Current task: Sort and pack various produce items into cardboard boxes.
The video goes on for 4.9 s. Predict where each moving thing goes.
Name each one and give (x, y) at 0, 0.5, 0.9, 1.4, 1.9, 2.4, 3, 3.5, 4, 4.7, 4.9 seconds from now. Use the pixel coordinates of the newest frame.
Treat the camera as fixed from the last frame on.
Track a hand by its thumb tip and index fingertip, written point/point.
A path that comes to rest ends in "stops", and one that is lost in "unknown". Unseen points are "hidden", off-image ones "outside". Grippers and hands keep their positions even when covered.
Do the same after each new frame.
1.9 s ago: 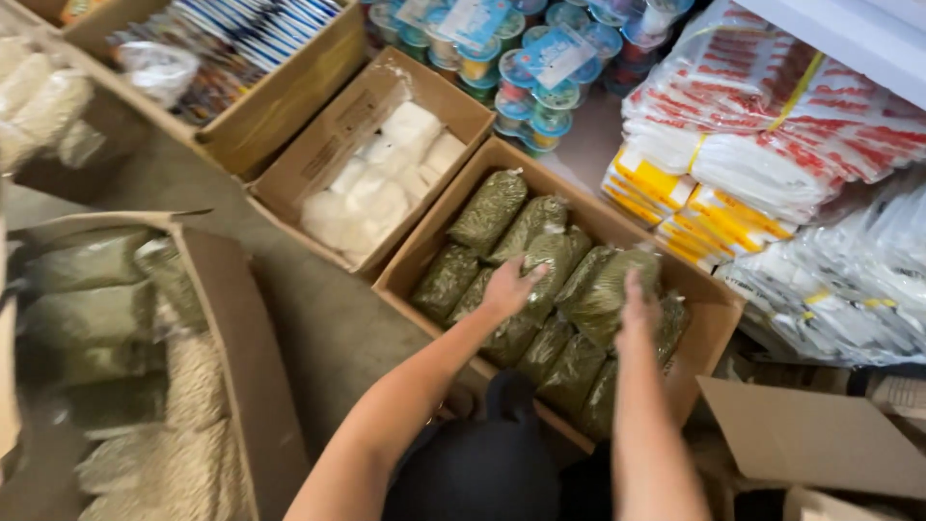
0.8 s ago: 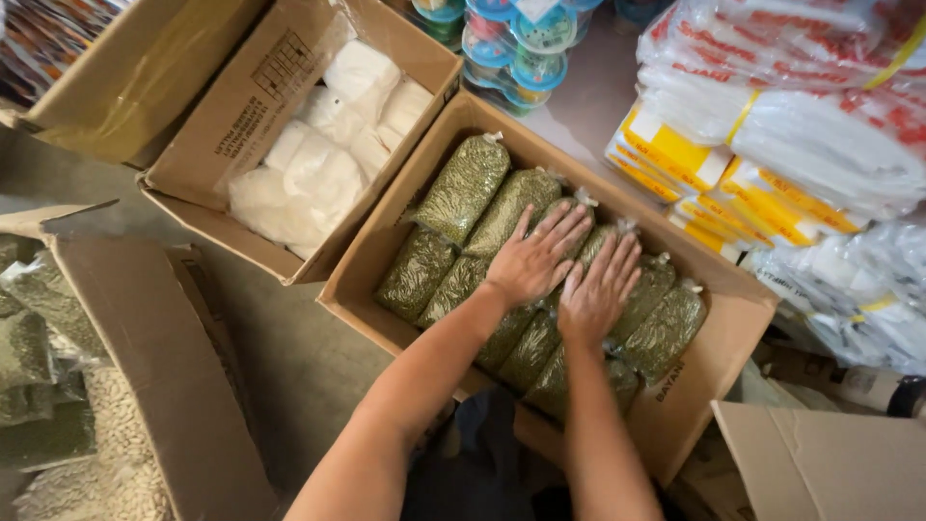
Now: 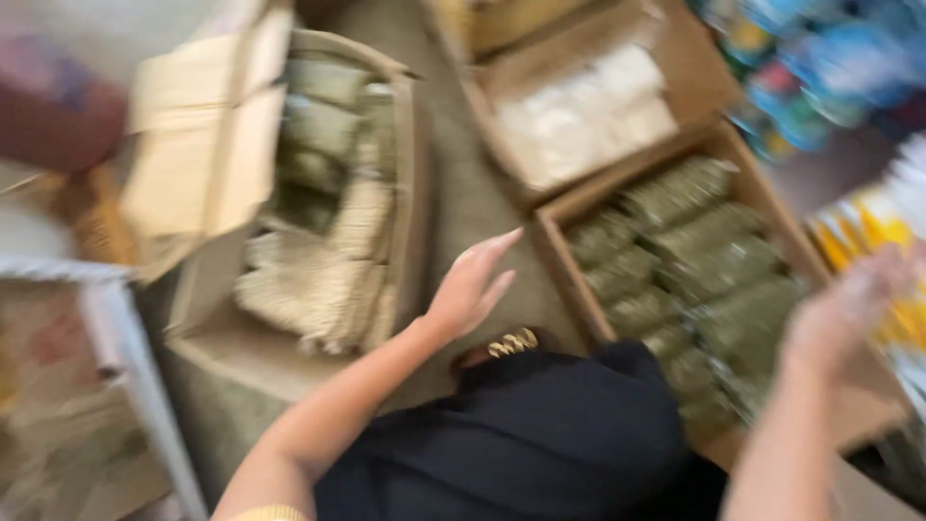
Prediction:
bag of green mung beans: hidden (330, 156) (336, 149) (328, 149) (464, 301) (543, 283) (665, 309) (834, 420) (837, 435) (803, 408) (800, 402)
bag of green mung beans: hidden hidden hidden hidden (263, 193) (311, 182) (366, 230) (726, 309) (816, 375) (814, 362) (808, 357)
left hand: (512, 277)/(515, 232) (317, 210)/(325, 208) (333, 164)/(306, 203) (342, 158)/(305, 203) (431, 306)/(429, 257) (308, 172)/(287, 191) (361, 235)/(375, 221) (682, 315)/(681, 297) (754, 365)/(780, 336) (771, 385)/(818, 363) (768, 380)/(814, 355)
right hand: (869, 271)/(895, 251) (508, 273)/(495, 268) (550, 280)/(542, 270) (506, 279)/(502, 269) (466, 289)/(472, 271) (559, 283)/(549, 267) (715, 319)/(660, 287) (896, 414)/(888, 405) (831, 416)/(863, 452) (787, 394)/(833, 393) (791, 391)/(841, 397)

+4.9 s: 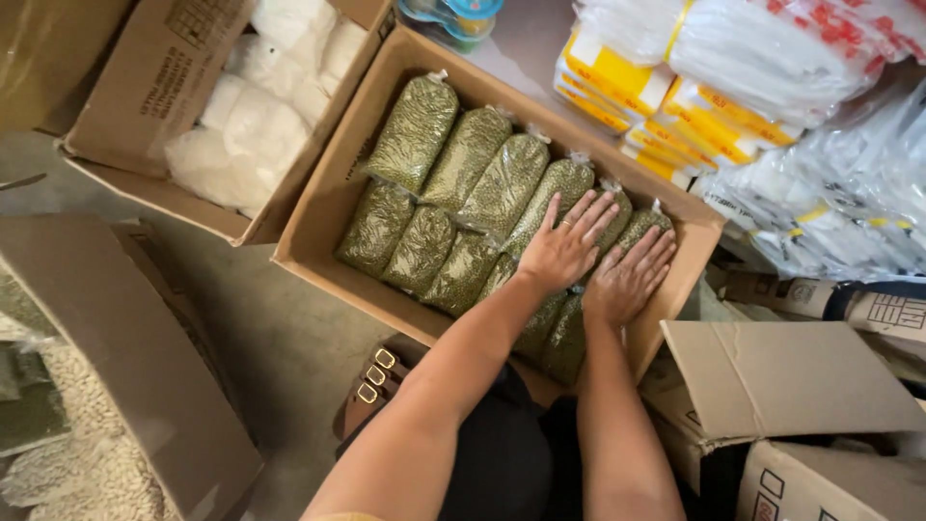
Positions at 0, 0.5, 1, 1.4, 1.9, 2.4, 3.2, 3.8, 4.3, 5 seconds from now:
bag of green mung beans: (642, 240) (619, 296) stops
bag of green mung beans: (602, 221) (586, 250) (569, 279) stops
bag of green mung beans: hidden outside outside (11, 380) outside (228, 464) (233, 461) (437, 414) (437, 299) (427, 295)
bag of green mung beans: (56, 283) (56, 283) (56, 283) (56, 283) (56, 283) (56, 283) outside (279, 369) (378, 283) (394, 264)
left hand: (595, 250)/(616, 206) (369, 332)/(373, 288) (146, 462)/(101, 461) (97, 360)/(128, 361) (76, 371)/(102, 367) (124, 341)/(119, 341) outside (259, 351)/(236, 331) (384, 267)/(383, 244) (374, 268)/(370, 240)
right hand: (620, 245)/(660, 226) (560, 214)/(603, 184) (207, 396)/(197, 343) (312, 376)/(313, 338) (288, 399)/(295, 369) (293, 393)/(301, 349) (290, 386)/(291, 349) (449, 368)/(492, 316) (439, 294)/(448, 275) (437, 288)/(438, 274)

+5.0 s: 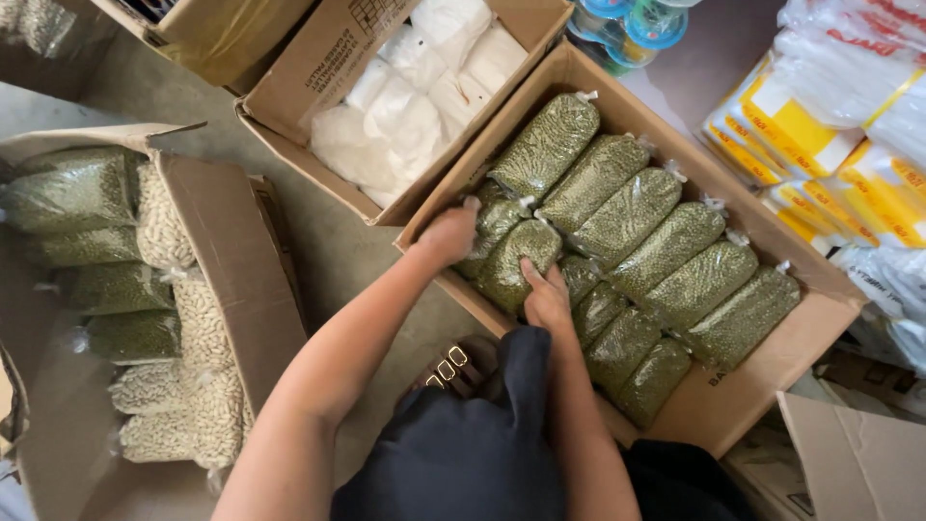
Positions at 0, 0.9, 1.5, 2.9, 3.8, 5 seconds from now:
bag of green mung beans: (518, 263) (510, 264) (528, 242) stops
bag of green mung beans: (130, 336) (130, 336) (179, 288) (287, 336) (334, 319) (615, 295)
bag of green mung beans: (116, 287) (116, 287) (116, 287) (116, 287) (183, 284) (577, 265)
left hand: (468, 229)/(470, 203) (445, 277)/(445, 237) (201, 274)/(193, 268) (258, 329)/(269, 334) (166, 300)/(185, 280) (552, 270)/(554, 248)
right hand: (527, 260)/(527, 248) (519, 256)/(539, 226) (196, 327)/(172, 281) (278, 322)/(306, 298) (328, 302)/(348, 273) (610, 294)/(626, 302)

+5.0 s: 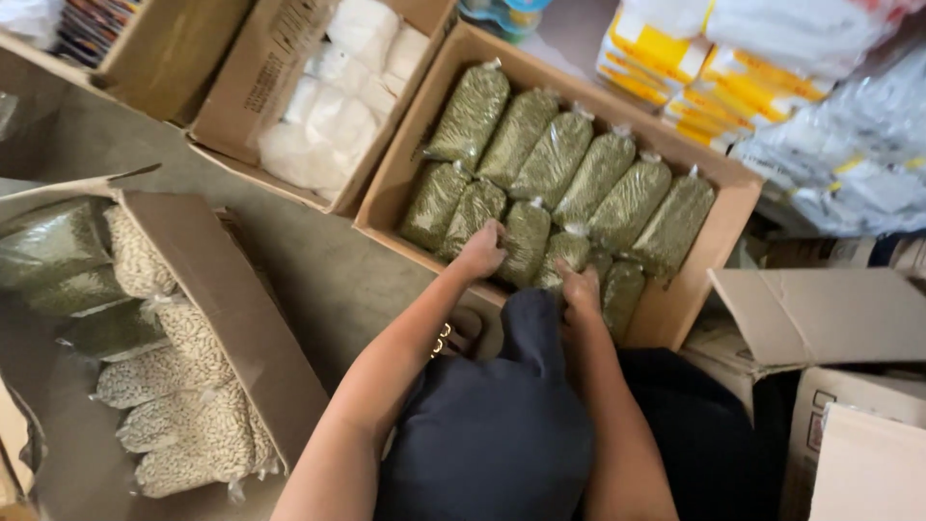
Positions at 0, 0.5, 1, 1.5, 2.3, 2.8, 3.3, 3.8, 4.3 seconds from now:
bag of green mung beans: (564, 260) (550, 251) (560, 280) stops
bag of green mung beans: (524, 242) (512, 233) (517, 266) stops
bag of green mung beans: (75, 291) (75, 291) (75, 291) (122, 279) (256, 427) (296, 363) (659, 338) (673, 345) (643, 319)
bag of green mung beans: (52, 243) (52, 243) (52, 243) (52, 243) (52, 243) (102, 249) (168, 317) (620, 315) (603, 303)
left hand: (503, 252)/(499, 231) (514, 237)/(532, 207) (250, 355)/(244, 337) (118, 279)/(131, 283) (240, 416)/(241, 416) (117, 251)/(136, 260) (172, 339)/(183, 332) (600, 322)/(594, 310) (600, 328)/(623, 277)
right hand: (558, 260)/(577, 265) (562, 262)/(576, 228) (566, 232)/(564, 208) (375, 360)/(353, 320) (277, 419)/(299, 370) (322, 354)/(336, 320) (644, 342)/(688, 297) (664, 341)/(712, 334) (643, 326)/(672, 297)

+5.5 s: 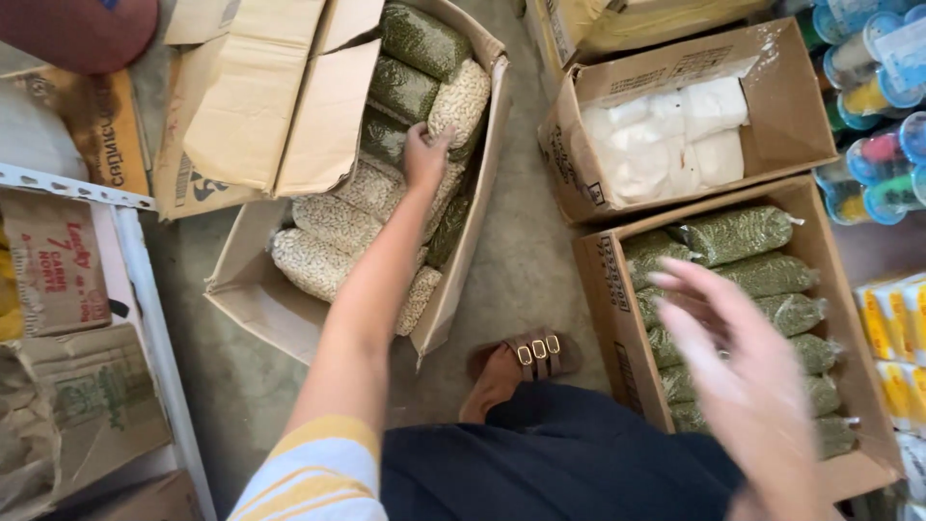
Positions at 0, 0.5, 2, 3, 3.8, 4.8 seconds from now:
bag of white beans: (459, 104) (457, 165) (453, 187) stops
bag of green mung beans: hidden (463, 103) (610, 319) (698, 347) (789, 398) (767, 297)
bag of green mung beans: (449, 230) (449, 230) (427, 266) (407, 266) (803, 297) (775, 247)
left hand: (448, 131)/(429, 126) (444, 181)/(433, 175) (446, 229)/(436, 222) (417, 259)/(402, 251) (811, 271)/(831, 274) (816, 233)/(813, 219)
right hand: (674, 315)/(674, 267) (638, 302)/(636, 273) (598, 326)/(632, 306) (696, 356)/(735, 329) (850, 407)/(828, 394) (824, 292)/(833, 308)

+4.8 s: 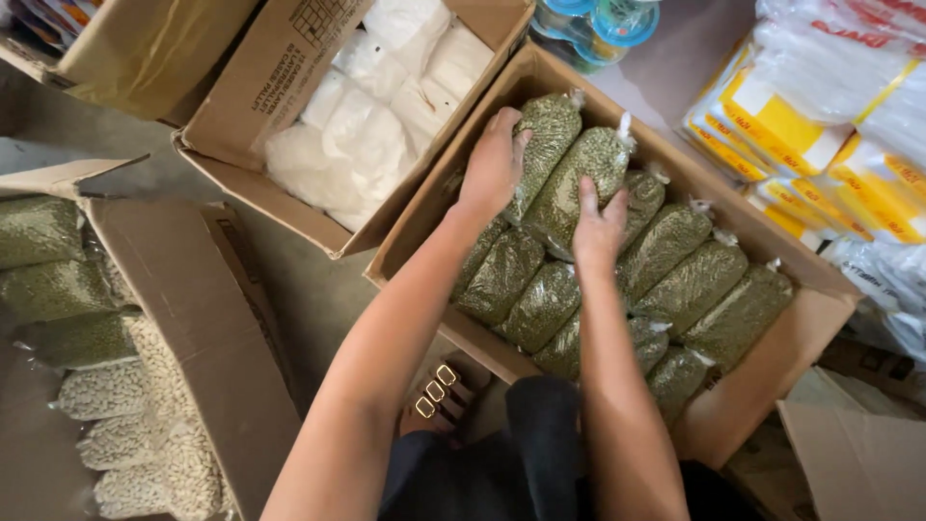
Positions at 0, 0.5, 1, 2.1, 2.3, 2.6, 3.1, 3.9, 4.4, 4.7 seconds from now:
bag of green mung beans: (579, 188) (577, 169) stops
bag of green mung beans: (535, 148) (537, 129) (523, 143) stops
bag of green mung beans: (80, 340) (80, 340) (80, 340) (194, 264) (157, 291) outside (144, 438) (737, 503) (689, 286) (671, 265)
bag of green mung beans: (55, 289) (55, 289) (55, 289) (55, 289) (55, 289) (55, 289) (131, 239) (268, 339) (644, 257) (633, 234)
left hand: (528, 132)/(519, 117) (558, 151)/(571, 97) (285, 396)/(264, 356) (199, 265)/(191, 275) (160, 295)/(163, 290) (218, 447)/(226, 423) (149, 257)/(137, 281) (309, 362)/(311, 353) (622, 249)/(611, 228) (609, 243)/(644, 204)
right hand: (589, 176)/(621, 174) (556, 162)/(610, 121) (620, 224)/(645, 177) (253, 396)/(248, 365) (241, 406)/(240, 375) (227, 437)/(250, 382) (258, 350)/(277, 313) (857, 417)/(839, 340) (706, 262)/(734, 269) (670, 238)/(723, 223)

